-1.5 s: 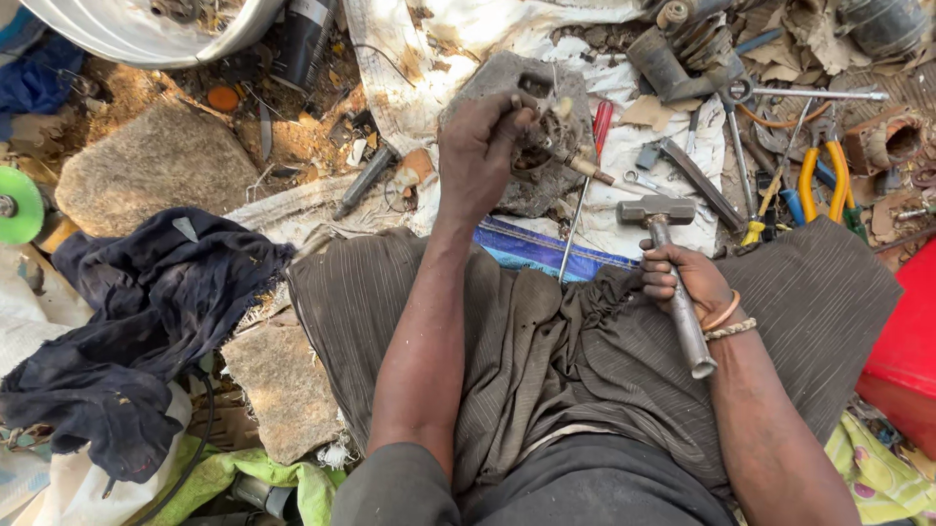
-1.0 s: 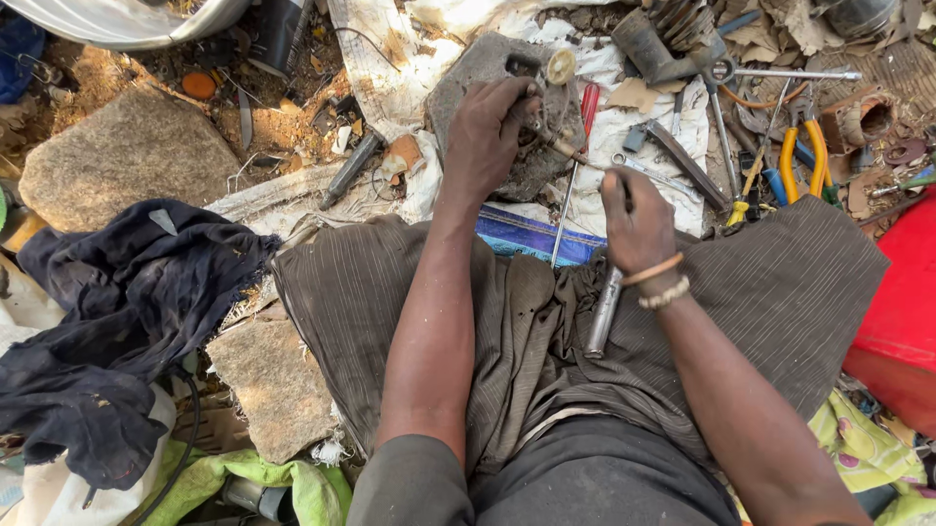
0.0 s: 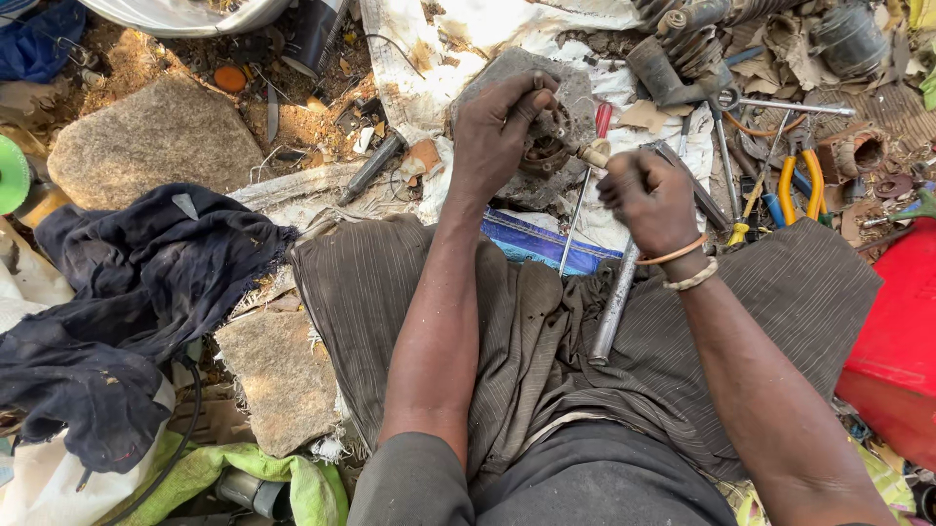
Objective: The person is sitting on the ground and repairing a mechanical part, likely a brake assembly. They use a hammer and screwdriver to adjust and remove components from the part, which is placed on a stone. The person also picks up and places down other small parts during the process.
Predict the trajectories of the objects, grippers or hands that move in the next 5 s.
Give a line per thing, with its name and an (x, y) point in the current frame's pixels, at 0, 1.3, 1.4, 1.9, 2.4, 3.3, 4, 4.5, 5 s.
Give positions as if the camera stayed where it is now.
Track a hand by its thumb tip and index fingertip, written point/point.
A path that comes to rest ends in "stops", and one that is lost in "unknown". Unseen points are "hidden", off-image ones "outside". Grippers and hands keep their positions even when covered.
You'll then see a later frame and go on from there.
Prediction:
small motor assembly with shaft: (544, 140) (544, 135) (544, 137) (541, 133) (515, 117) (515, 110) (506, 126) (525, 122) (525, 122)
beige plastic shaft piece: (592, 155) (601, 152) (604, 150) (597, 146) (568, 104) (562, 98) (543, 199) (534, 244) hidden
left hand: (544, 99)/(551, 87) (550, 93)/(551, 79) (551, 92)/(552, 79) (546, 72)/(545, 64) (492, 48)/(500, 37) (476, 44)/(482, 37) (476, 51)/(482, 40) (472, 74)/(472, 60) (516, 387)/(491, 368)
right hand: (609, 160)/(607, 174) (618, 163)/(620, 151) (623, 157)/(624, 150) (610, 143)/(621, 165) (589, 102)/(599, 106) (582, 92)/(607, 106) (539, 128)/(554, 101) (542, 220)/(570, 175) (467, 358)/(467, 280)

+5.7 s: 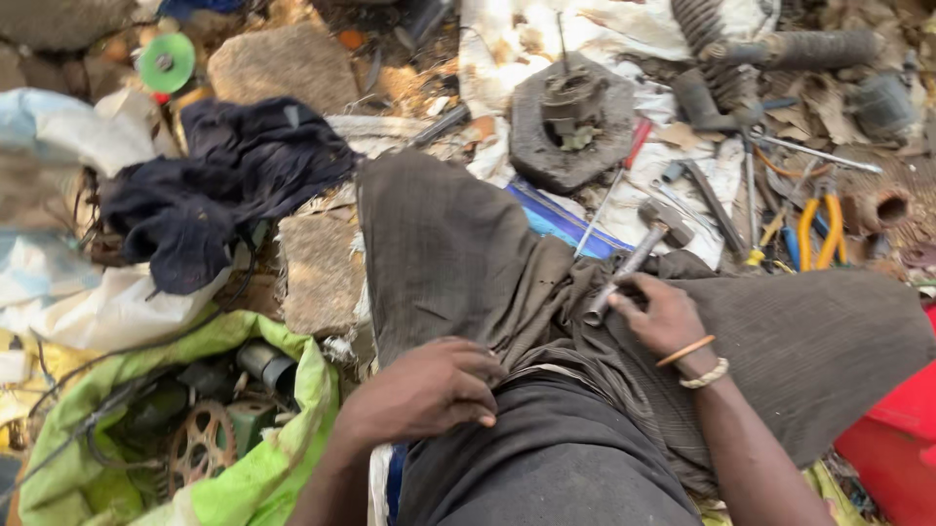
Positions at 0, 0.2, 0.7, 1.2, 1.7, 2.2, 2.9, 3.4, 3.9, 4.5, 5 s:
small motor assembly with shaft: (570, 102) (570, 102) (570, 102) (583, 111) (585, 142) (550, 90) (556, 43) (559, 34) (558, 63) (589, 118) (576, 115)
left hand: (488, 424)/(489, 410) (518, 211)/(519, 215) (564, 122)/(529, 96) (599, 147)/(553, 86) (581, 123)/(580, 140) (522, 99)/(505, 107) (540, 61)/outside (551, 56)/(545, 15) (556, 64)/(534, 46) (592, 134)/(609, 96) (537, 112)/(531, 125)
right hand: (613, 296)/(620, 280) (595, 292)/(607, 275) (591, 280)/(603, 266) (591, 277)/(600, 269) (589, 272)/(597, 265) (587, 275)/(594, 270) (588, 277)/(593, 271) (589, 272)/(591, 269) (586, 274)/(590, 271) (601, 258)/(606, 257) (619, 187)/(637, 194)

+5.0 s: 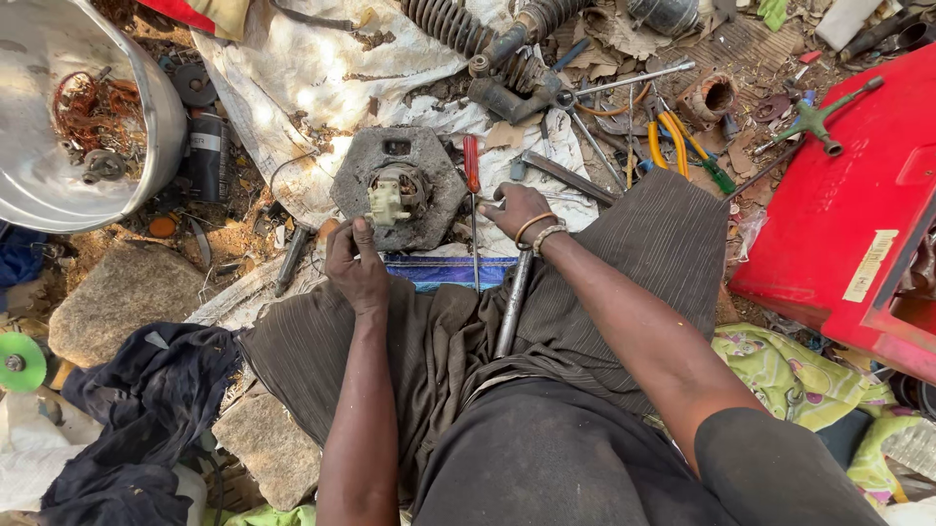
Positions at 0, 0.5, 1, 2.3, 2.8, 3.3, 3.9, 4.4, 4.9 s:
small motor assembly with shaft: (395, 196) (395, 196) (395, 196) (395, 196) (401, 176) (411, 188) (391, 204) stops
red-handled screwdriver: (474, 202) (523, 166) (615, 113) (598, 95) stops
green-handled screwdriver: (705, 161) (705, 161) (705, 161) (705, 161) (729, 147) (656, 133) (315, 180) (335, 165) (356, 168)
left hand: (359, 223)/(365, 228) (356, 219)/(362, 224) (373, 217)/(370, 220) (414, 223)/(359, 197) (431, 191)/(370, 168) (435, 209)/(402, 149) (387, 200)/(392, 185) stops
right hand: (482, 212)/(503, 204) (523, 196)/(526, 178) (631, 153)/(645, 136) (705, 160)/(723, 146) (732, 176)/(752, 161) (696, 109)/(730, 70) (329, 159)/(311, 131) (345, 142)/(328, 117) (354, 161)/(374, 132)

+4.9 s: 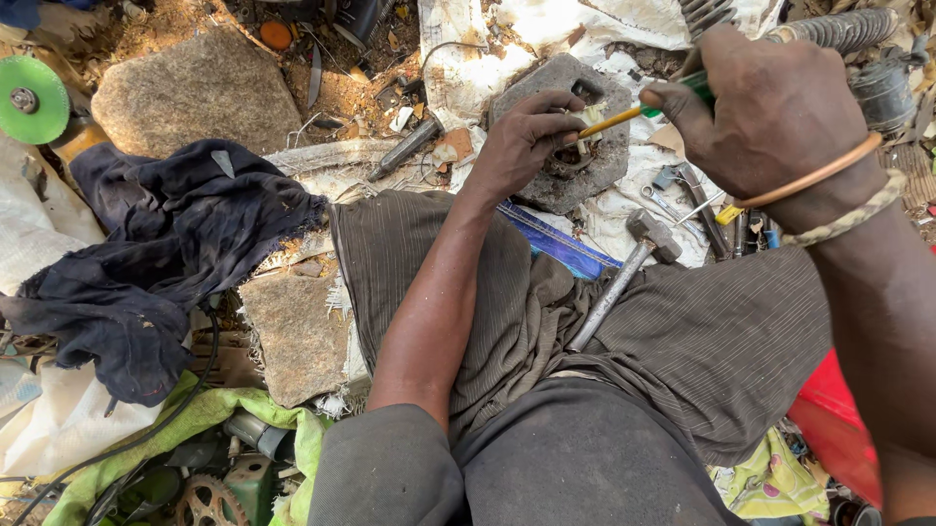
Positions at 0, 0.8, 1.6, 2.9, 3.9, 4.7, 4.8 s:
small motor assembly with shaft: (573, 143) (579, 147) (574, 144) (575, 134) (606, 140) (576, 138) (575, 139)
red-handled screwdriver: (702, 207) (702, 207) (702, 207) (702, 207) (836, 174) (745, 88) (739, 80)
green-handled screwdriver: (655, 105) (679, 115) (671, 96) (745, 165) (681, 261) stops
left hand: (578, 136)/(587, 126) (564, 132)/(570, 119) (567, 156)/(562, 132) (567, 146)/(556, 142) stops
right hand: (664, 98)/(718, 82) (699, 101)/(723, 77) (661, 98)/(686, 48) (728, 174)/(758, 161) (754, 175)/(766, 167) (639, 108)/(664, 91) (636, 103)/(661, 86)

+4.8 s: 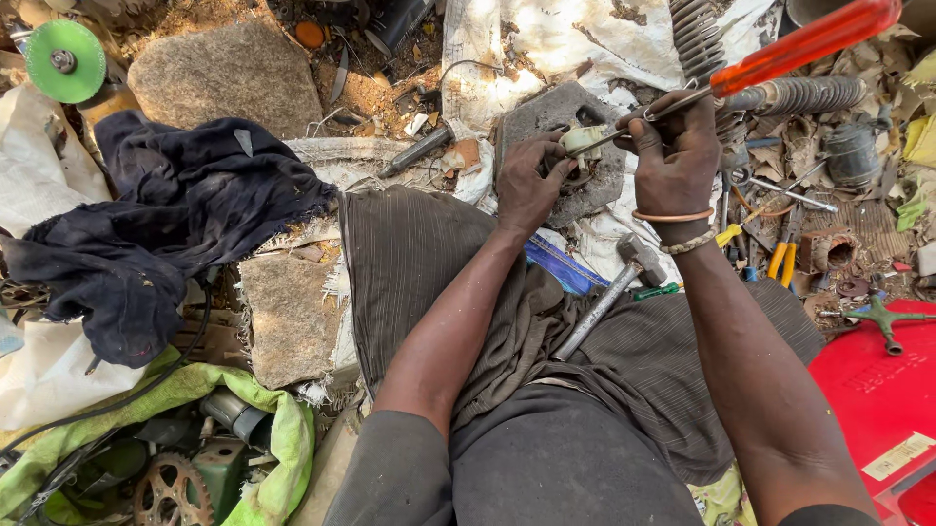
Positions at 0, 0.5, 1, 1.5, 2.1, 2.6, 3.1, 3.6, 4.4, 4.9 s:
small motor assembly with shaft: (576, 153) (578, 154) (575, 151) (577, 149) (566, 183) (566, 183) (598, 167) (599, 165) (593, 156) (595, 155)
red-handled screwdriver: (724, 83) (689, 66) (690, 64) (691, 56) (752, 149) (740, 143) (764, 91) (750, 80) (732, 55) (715, 77)
left hand: (573, 165)/(562, 158) (576, 165)/(562, 151) (576, 163)/(563, 150) (574, 164)/(561, 153) (446, 197)/(435, 189) (316, 313)/(295, 302) (635, 153)/(632, 144) (629, 146)/(629, 138) stops
right hand: (634, 121)/(656, 107) (618, 112)/(632, 90) (614, 113)/(630, 90) (605, 114)/(622, 86) (695, 157)/(700, 154) (741, 136)/(749, 135) (686, 111)/(697, 110) (680, 102)/(691, 100) (696, 89)/(725, 60) (784, 46)/(815, 39)

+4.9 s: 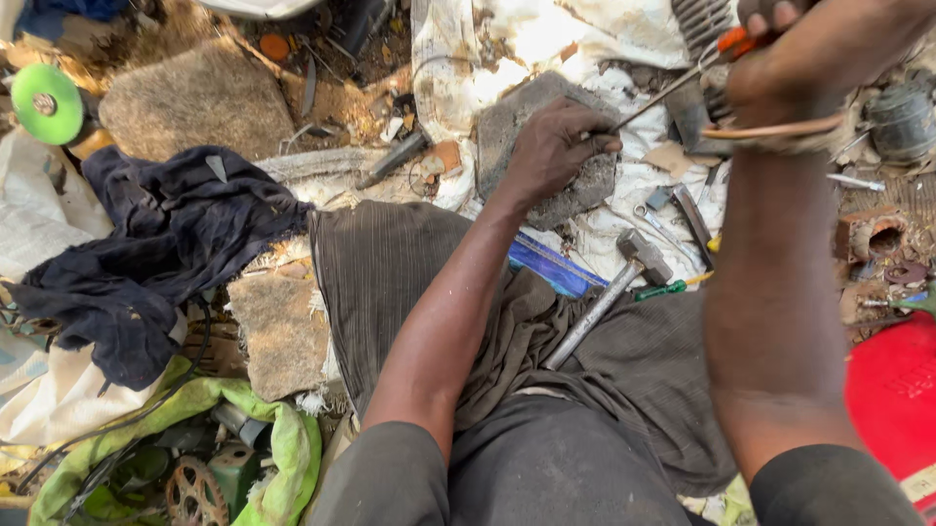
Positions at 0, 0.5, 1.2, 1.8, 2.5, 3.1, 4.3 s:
small motor assembly with shaft: (570, 158) (566, 153) (569, 167) (584, 158) (588, 167) stops
red-handled screwdriver: (709, 58) (703, 56) (702, 64) (839, 108) (842, 262) stops
green-handled screwdriver: (676, 286) (676, 286) (676, 286) (676, 286) (676, 286) (790, 202) (694, 91)
left hand: (617, 143)/(611, 133) (618, 138)/(620, 130) (628, 144)/(607, 127) (602, 155)/(594, 147) (582, 146)/(572, 136) (608, 137)/(599, 130) (614, 142)/(618, 132)
right hand: (786, 18)/(824, 8) (771, 5)/outside (646, 97)/(648, 80) (784, 154)/(782, 144) (751, 256)/(758, 247) (755, 224)/(779, 181) (645, 105)/(699, 81)

